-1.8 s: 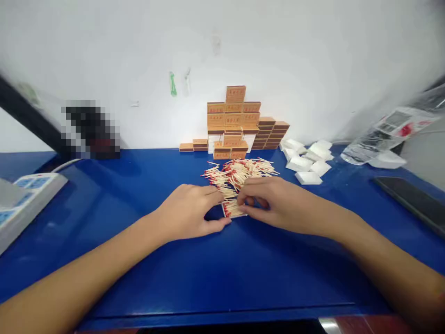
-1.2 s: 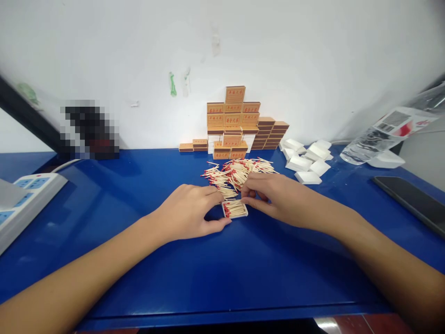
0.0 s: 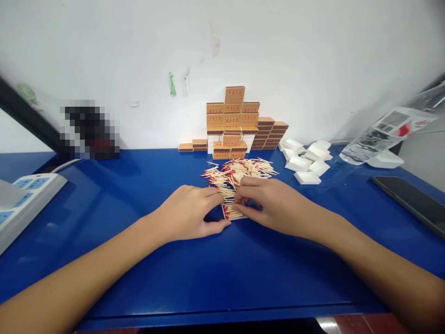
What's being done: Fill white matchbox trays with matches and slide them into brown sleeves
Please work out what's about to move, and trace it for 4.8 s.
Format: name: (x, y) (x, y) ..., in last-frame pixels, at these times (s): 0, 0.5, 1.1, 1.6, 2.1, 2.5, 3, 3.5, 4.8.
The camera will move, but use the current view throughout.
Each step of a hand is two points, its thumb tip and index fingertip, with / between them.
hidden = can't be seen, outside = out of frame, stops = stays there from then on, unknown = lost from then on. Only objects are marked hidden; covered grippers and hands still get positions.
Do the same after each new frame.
right hand: (236, 206)/(238, 208) (239, 211)/(238, 217) (239, 213)/(238, 217) (236, 214)/(241, 215) (238, 213)/(244, 215) (241, 216)/(246, 219) (241, 211)/(246, 214) (239, 213)/(241, 218) (233, 214)/(237, 221)

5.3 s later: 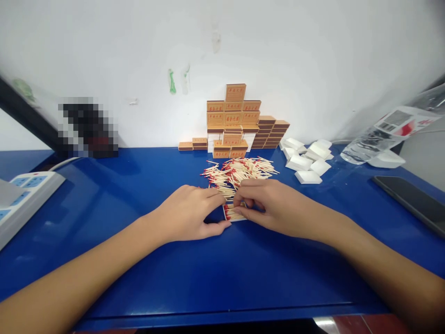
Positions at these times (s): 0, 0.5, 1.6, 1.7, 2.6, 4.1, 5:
white matchbox tray with matches: (235, 213) (235, 212) (239, 222) (238, 221) (219, 242) (225, 251) (217, 212)
small bunch of red-tipped matches: hidden hidden hidden hidden hidden (210, 194) (220, 195)
left hand: (227, 220)/(219, 210) (227, 220)/(220, 209) (228, 230)/(225, 217) (227, 231)/(222, 219) (204, 252)/(201, 240) (211, 261)/(208, 247) (208, 223)/(205, 212)
right hand: (237, 209)/(240, 212) (239, 208)/(242, 212) (250, 188)/(249, 192) (241, 193)/(239, 194) (202, 186)/(215, 192) (206, 196)/(216, 194) (222, 197)/(235, 202)

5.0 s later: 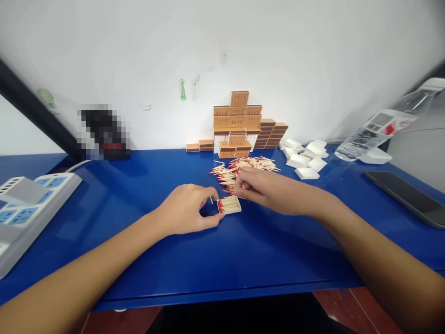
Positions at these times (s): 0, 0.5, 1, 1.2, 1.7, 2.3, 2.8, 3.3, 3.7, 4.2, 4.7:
small bunch of red-tipped matches: (232, 189) (228, 200) (228, 202) stops
left hand: (221, 214)/(218, 206) (219, 213)/(217, 204) (219, 214)/(217, 204) (219, 213)/(216, 204) (219, 215)/(215, 206) (218, 209)/(215, 203) (214, 209)/(213, 211) (213, 206)/(215, 209) (217, 206)/(222, 206) (221, 209)/(221, 200) (222, 214)/(217, 203)
right hand: (234, 190)/(245, 195) (235, 203)/(237, 200) (239, 202)/(245, 205) (239, 199)/(245, 203) (233, 201)/(244, 203) (240, 198)/(248, 201) (243, 203)/(248, 205) (241, 204)/(246, 209) (241, 200)/(248, 203) (239, 204)/(242, 207) (241, 205)/(240, 208)

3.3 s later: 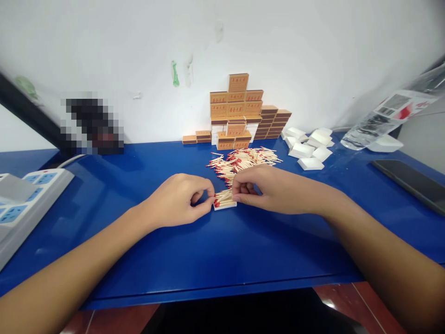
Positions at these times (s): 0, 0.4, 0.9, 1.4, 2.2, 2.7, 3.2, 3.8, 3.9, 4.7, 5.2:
left hand: (209, 200)/(212, 203) (213, 200)/(218, 199) (218, 203)/(218, 194) (219, 208)/(214, 197) (219, 209)/(212, 199) stops
right hand: (238, 198)/(244, 202) (238, 193)/(246, 197) (236, 198)/(240, 200) (238, 199)/(238, 201) (228, 198)/(228, 201) (231, 200)/(235, 201) (232, 197)/(236, 202) (232, 205)/(228, 209) (231, 206)/(226, 213) (231, 197)/(228, 201) (228, 196)/(230, 200)

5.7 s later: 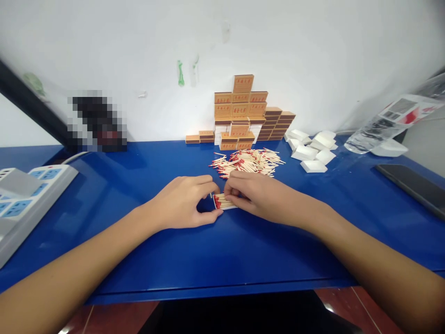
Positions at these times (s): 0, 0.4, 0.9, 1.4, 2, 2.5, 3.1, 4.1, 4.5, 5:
right hand: (229, 197)/(232, 201) (227, 195)/(230, 199) (229, 196)/(227, 202) (230, 201)/(229, 204) (230, 202)/(228, 207) (233, 200)/(229, 207) (230, 195)/(225, 202) (227, 199)/(227, 202) (234, 185)/(232, 189) (304, 142)/(306, 145)

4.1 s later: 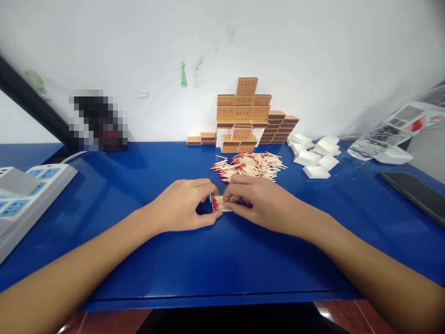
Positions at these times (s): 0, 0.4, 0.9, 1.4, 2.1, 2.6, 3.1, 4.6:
white matchbox tray with matches: (223, 204) (224, 203) (225, 205) (225, 204) (220, 191) (219, 182) (220, 179) hidden
brown matchbox sleeve: (292, 118) (292, 118) (292, 118) (292, 118) (289, 107) (283, 122) (243, 168) (223, 187)
left hand: (219, 211)/(211, 203) (219, 211)/(216, 200) (219, 213)/(218, 203) (219, 212)/(218, 204) (214, 200)/(213, 191) (214, 188)/(212, 179) (214, 189)/(212, 178) (228, 210)/(224, 173)
right hand: (227, 203)/(228, 206) (235, 190)/(233, 193) (307, 146)/(310, 150) (315, 147)/(316, 149) (280, 109)/(288, 117) (289, 114)/(294, 131) (247, 160)/(252, 177) (236, 196)/(220, 179)

